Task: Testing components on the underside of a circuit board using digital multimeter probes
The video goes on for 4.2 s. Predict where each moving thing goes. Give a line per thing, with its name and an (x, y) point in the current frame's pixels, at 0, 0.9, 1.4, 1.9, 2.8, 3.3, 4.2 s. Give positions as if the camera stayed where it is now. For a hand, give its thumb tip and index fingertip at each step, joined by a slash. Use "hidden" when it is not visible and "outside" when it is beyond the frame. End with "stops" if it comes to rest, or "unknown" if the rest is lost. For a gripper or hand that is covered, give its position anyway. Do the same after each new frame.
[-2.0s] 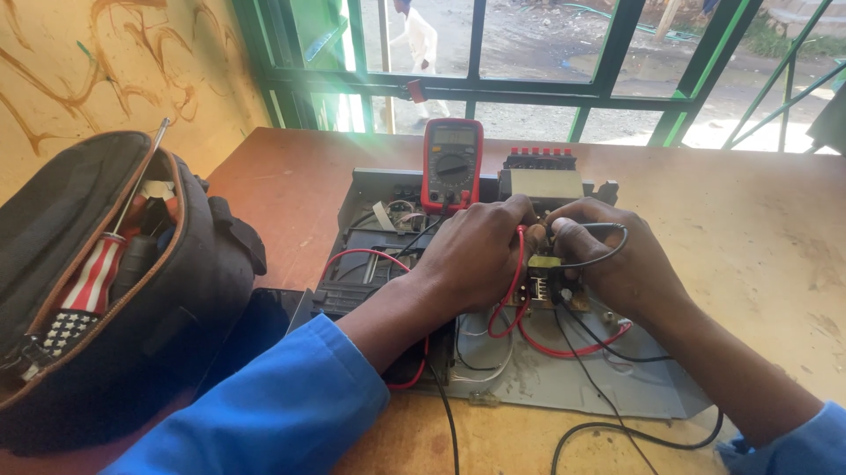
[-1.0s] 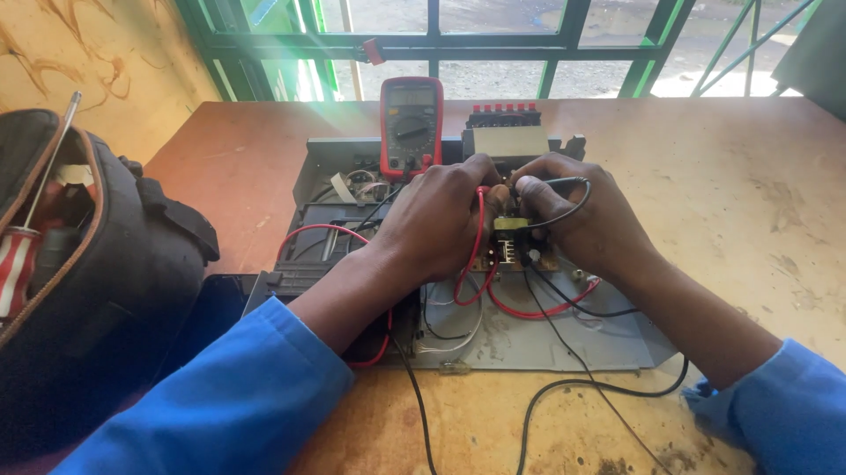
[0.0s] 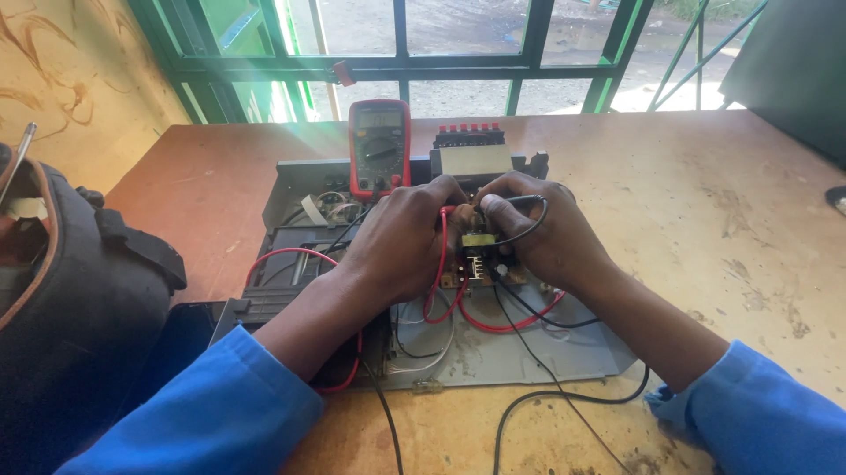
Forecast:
right hand: (486, 195)/(476, 196) (487, 193)/(478, 195) (487, 194)/(479, 194) (485, 198)/(483, 208) stops

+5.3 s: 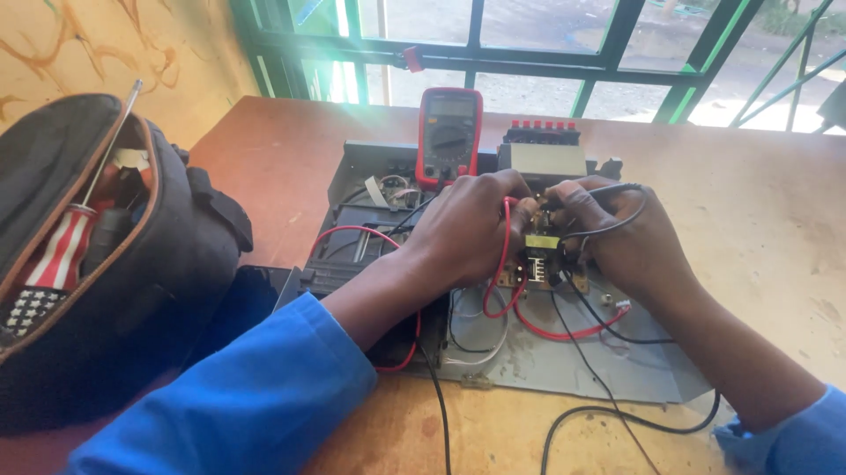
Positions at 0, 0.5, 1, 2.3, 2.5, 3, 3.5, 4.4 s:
right hand: (563, 174)/(555, 189) (564, 171)/(554, 198) (567, 184)/(547, 201) (567, 192)/(544, 204) stops

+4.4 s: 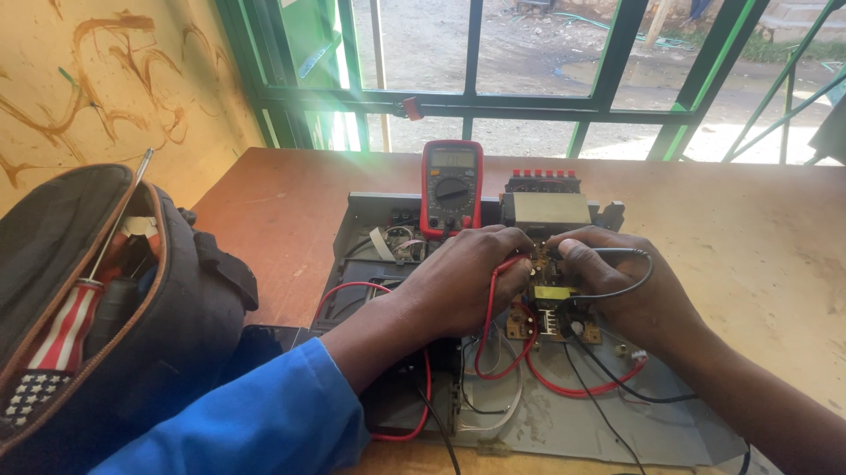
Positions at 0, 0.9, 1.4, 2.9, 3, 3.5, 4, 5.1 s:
black multimeter probe: (611, 252) (609, 253) (610, 253) (617, 238) (618, 230) (626, 226) stops
right hand: (566, 244)/(543, 256) (568, 245)/(545, 260) (567, 246)/(545, 262) (576, 233)/(567, 242) (575, 228)/(569, 248) (594, 224)/(574, 242) (594, 225)/(573, 246) (595, 226)/(571, 249)

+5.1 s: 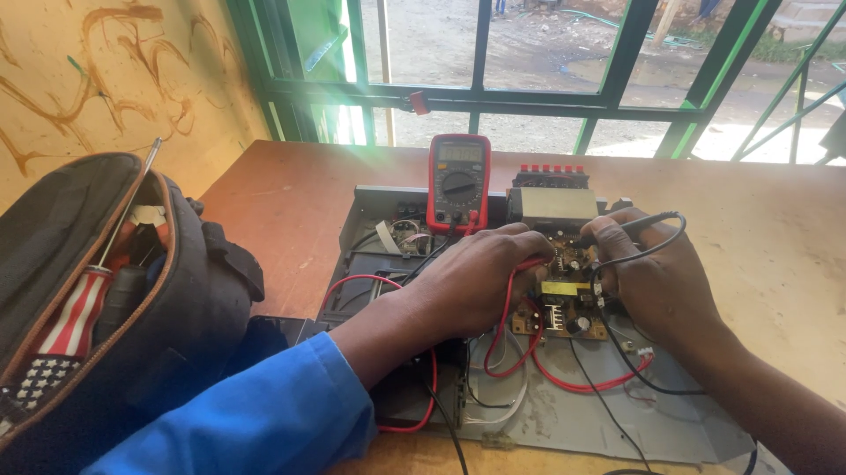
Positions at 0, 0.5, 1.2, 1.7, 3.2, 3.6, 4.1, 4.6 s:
red multimeter probe: (530, 264) (531, 264) (529, 254) (520, 244) stops
black multimeter probe: (637, 224) (638, 224) (643, 226) (620, 231) (618, 234) (617, 234) stops
left hand: (544, 272)/(552, 258) (542, 275)/(552, 258) (544, 260)/(548, 253) (531, 250)/(534, 241) (530, 248)/(533, 239) (531, 248)/(532, 243) stops
right hand: (605, 222)/(580, 245) (601, 223)/(580, 245) (604, 220)/(596, 245) (589, 224)/(569, 245) (588, 225)/(568, 244) (587, 226)/(569, 249) (582, 229)/(566, 246) (582, 232)/(567, 252)

